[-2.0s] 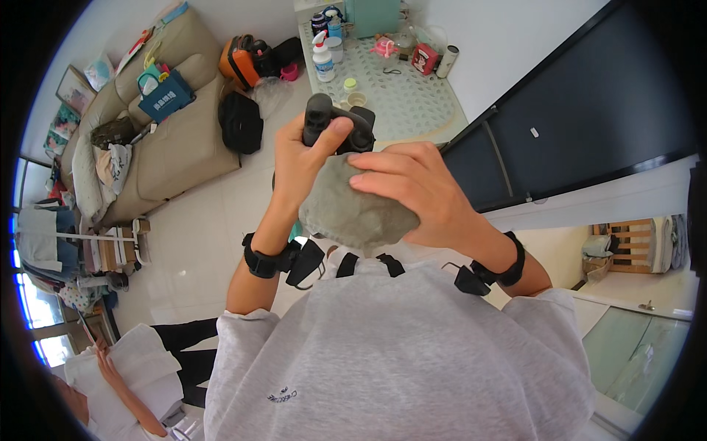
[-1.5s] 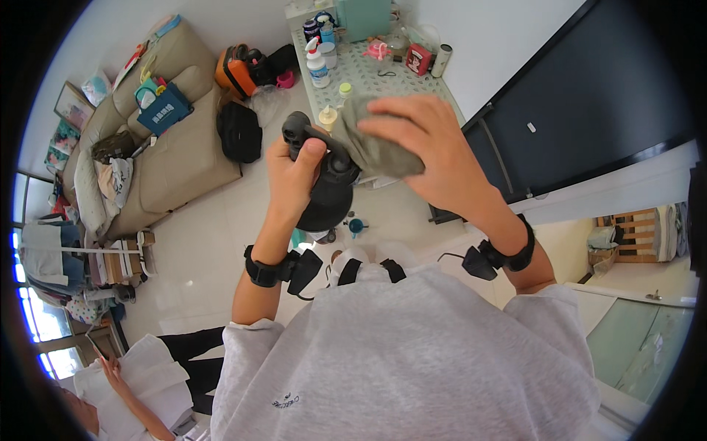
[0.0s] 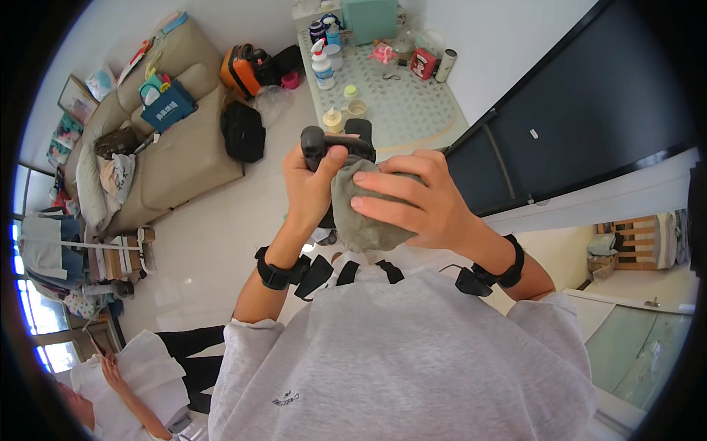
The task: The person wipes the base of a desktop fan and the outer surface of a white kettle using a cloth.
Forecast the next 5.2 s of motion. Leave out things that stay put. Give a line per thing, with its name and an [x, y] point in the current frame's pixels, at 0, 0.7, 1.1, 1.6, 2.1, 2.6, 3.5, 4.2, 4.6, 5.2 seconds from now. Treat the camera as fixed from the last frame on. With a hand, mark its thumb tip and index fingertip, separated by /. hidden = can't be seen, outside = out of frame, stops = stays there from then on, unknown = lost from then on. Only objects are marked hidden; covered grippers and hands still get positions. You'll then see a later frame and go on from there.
black phone stand with round base: [345, 146] [338, 169] [336, 170] [313, 175] [336, 152] [331, 181] [327, 173] [329, 137] [325, 144] [322, 141]
gray-green cloth: [367, 209] [369, 217] [369, 216] [405, 164] [367, 186] [359, 139] [395, 159] [341, 187] stops
left hand: [345, 145]/[346, 139] [335, 164]/[341, 159] [336, 162]/[339, 166] [306, 142]/[310, 157] [333, 140]/[335, 147] [326, 143]/[324, 148] [309, 140]/[317, 148] [333, 140]/[332, 142] [331, 151]/[331, 148] [323, 145]/[323, 147]
right hand: [383, 208]/[363, 200] [381, 219]/[365, 220] [380, 219]/[367, 219] [427, 181]/[400, 152] [402, 198]/[378, 167] [365, 152]/[363, 109] [417, 175]/[383, 144] [375, 189]/[343, 189] [378, 191]/[352, 193] [372, 193]/[345, 196]

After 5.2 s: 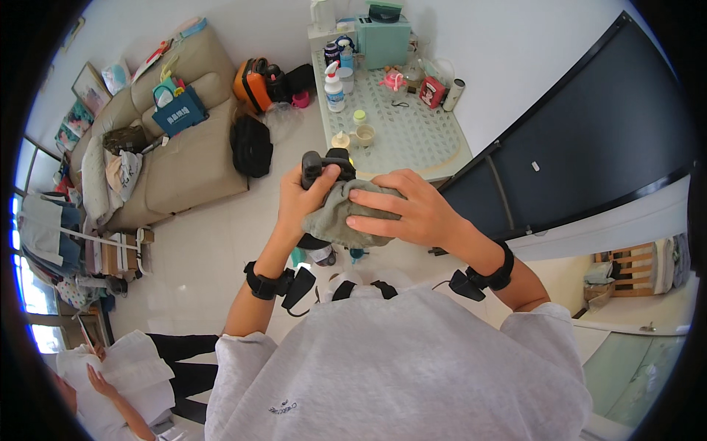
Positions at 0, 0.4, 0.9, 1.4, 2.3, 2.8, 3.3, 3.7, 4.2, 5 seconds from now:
black phone stand with round base: [335, 165] [323, 165] [327, 168] [329, 220] [324, 209] [289, 183] [272, 191] [268, 214] [257, 233] [261, 204]
gray-green cloth: [351, 215] [338, 212] [343, 217] [357, 166] [349, 160] [341, 180] [295, 237] [323, 209] [342, 210] [319, 222]
left hand: [335, 170]/[335, 171] [323, 164]/[326, 171] [327, 166]/[332, 168] [325, 173]/[324, 185] [321, 176]/[318, 187] [279, 150]/[289, 159] [276, 192]/[289, 168] [260, 198]/[282, 167] [223, 212]/[273, 179] [238, 168]/[261, 153]
right hand: [379, 219]/[354, 220] [377, 218]/[346, 213] [378, 228]/[352, 205] [363, 163]/[362, 128] [366, 153]/[372, 119] [343, 205]/[354, 152] [322, 249]/[288, 222] [347, 237]/[321, 191] [361, 226]/[343, 189] [313, 237]/[321, 193]

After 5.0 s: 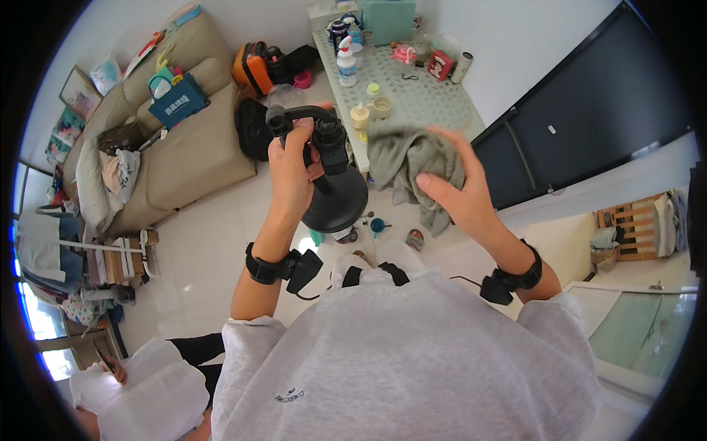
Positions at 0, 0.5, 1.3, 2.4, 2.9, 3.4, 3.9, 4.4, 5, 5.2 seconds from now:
black phone stand with round base: [330, 160] [318, 183] [320, 173] [345, 179] [325, 161] [332, 157] [366, 151] [389, 183] [389, 198] [403, 155]
gray-green cloth: [414, 168] [396, 157] [386, 166] [430, 140] [416, 133] [406, 139] [423, 112] [429, 147] [399, 149] [479, 94]
left hand: [304, 120]/[325, 107] [288, 138]/[324, 139] [305, 140]/[323, 140] [338, 150]/[351, 140] [306, 125]/[316, 109] [319, 114]/[326, 114] [372, 138]/[358, 119] [414, 186]/[380, 127] [412, 193]/[405, 162] [341, 142]/[334, 109]
right hand: [412, 182]/[410, 139] [419, 186]/[391, 147] [416, 179]/[389, 173] [423, 160]/[427, 116] [409, 147]/[410, 118] [405, 149]/[414, 112] [417, 122]/[433, 92] [436, 185]/[466, 124] [392, 180]/[410, 121] [455, 117]/[500, 69]

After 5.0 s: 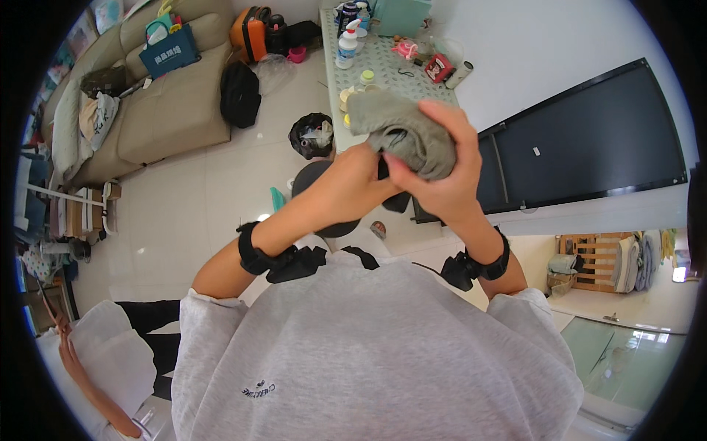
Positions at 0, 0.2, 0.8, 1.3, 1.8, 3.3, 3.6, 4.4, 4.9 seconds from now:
black phone stand with round base: [381, 179] [407, 138] [438, 138] [515, 154] [551, 164] [519, 104] [512, 94] [509, 117] [524, 113]
gray-green cloth: [407, 130] [495, 98] [528, 127] [500, 158] [532, 182] [479, 160] [493, 165] [500, 104] [518, 93]
left hand: [403, 179]/[400, 147] [345, 112]/[342, 80] [383, 111]/[402, 113] [465, 129]/[457, 107] [515, 149]/[505, 117] [471, 87]/[466, 50] [454, 67]/[481, 66] [464, 101]/[506, 132] [471, 95]/[499, 119]
right hand: [391, 160]/[427, 105] [467, 113]/[521, 82] [524, 140]/[554, 129] [481, 172]/[506, 141] [517, 197]/[544, 176] [474, 193]/[496, 160] [483, 192]/[517, 166] [510, 150]/[527, 105] [518, 112]/[522, 106]

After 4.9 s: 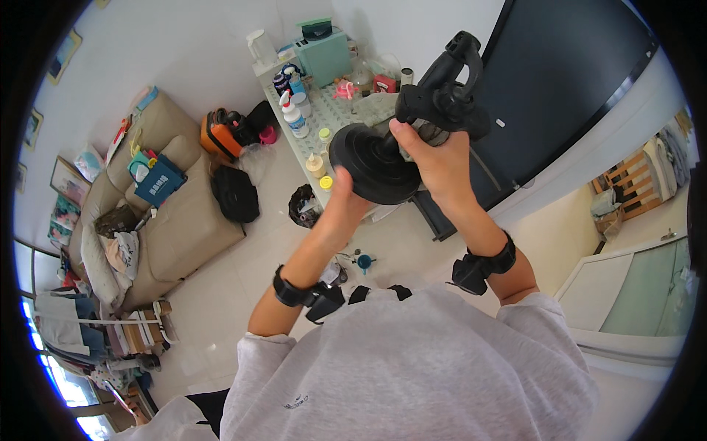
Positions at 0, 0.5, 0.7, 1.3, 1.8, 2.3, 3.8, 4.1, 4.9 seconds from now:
black phone stand with round base: [403, 123] [358, 119] [358, 106] [379, 111] [370, 128] [373, 138] [392, 141] [388, 161] [368, 159]
gray-green cloth: [381, 110] [418, 131] [376, 172] [337, 203] [448, 91] [410, 191] [336, 166] [358, 195] [417, 161]
left hand: [329, 155]/[389, 145] [300, 138]/[339, 110] [299, 136]/[342, 113] [312, 139]/[356, 118] [318, 127]/[376, 105] [319, 139]/[362, 116] [318, 144]/[351, 119] [322, 157]/[357, 128] [311, 153]/[356, 132]
right hand: [391, 131]/[397, 118] [390, 142]/[411, 109] [379, 192]/[385, 153] [358, 222]/[343, 197] [434, 116]/[430, 77] [393, 197]/[396, 158] [357, 207]/[345, 173] [380, 213]/[360, 194] [407, 176]/[386, 147]

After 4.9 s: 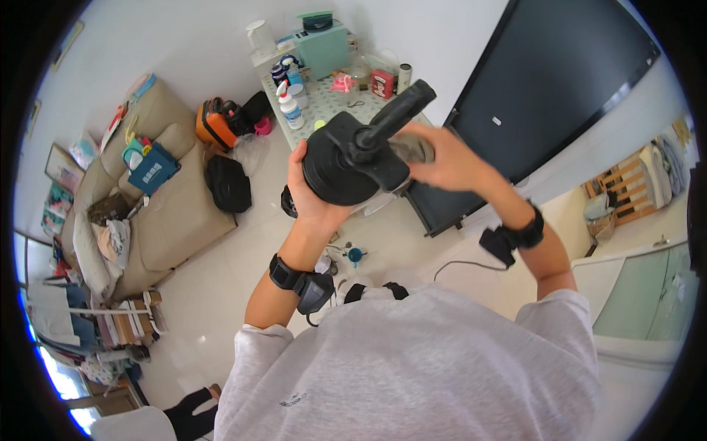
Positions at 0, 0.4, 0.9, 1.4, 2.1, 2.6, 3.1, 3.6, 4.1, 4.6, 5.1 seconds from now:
black phone stand with round base: [362, 149] [395, 150] [422, 172] [398, 185] [379, 180] [330, 169] [390, 207] [341, 161] [339, 164] [339, 173] [355, 178]
gray-green cloth: [411, 151] [340, 191] [425, 127] [424, 209] [410, 210] [365, 206] [349, 177] [337, 204] [410, 129] [357, 196] [282, 193]
left hand: [306, 142]/[351, 122] [325, 141]/[358, 114] [361, 147]/[400, 135] [355, 183]/[378, 162] [334, 180]/[364, 158] [285, 181]/[316, 154] [325, 183]/[361, 175] [276, 166]/[300, 139] [274, 165]/[303, 131] [279, 174]/[302, 143] [285, 190]/[303, 171]
right hand: [401, 166]/[381, 137] [366, 217]/[352, 184] [445, 152]/[424, 116] [428, 227]/[417, 197] [419, 228]/[412, 201] [389, 219]/[377, 193] [355, 186]/[337, 162] [343, 217]/[337, 182] [391, 141]/[394, 117] [355, 206]/[352, 173] [294, 224]/[276, 195]

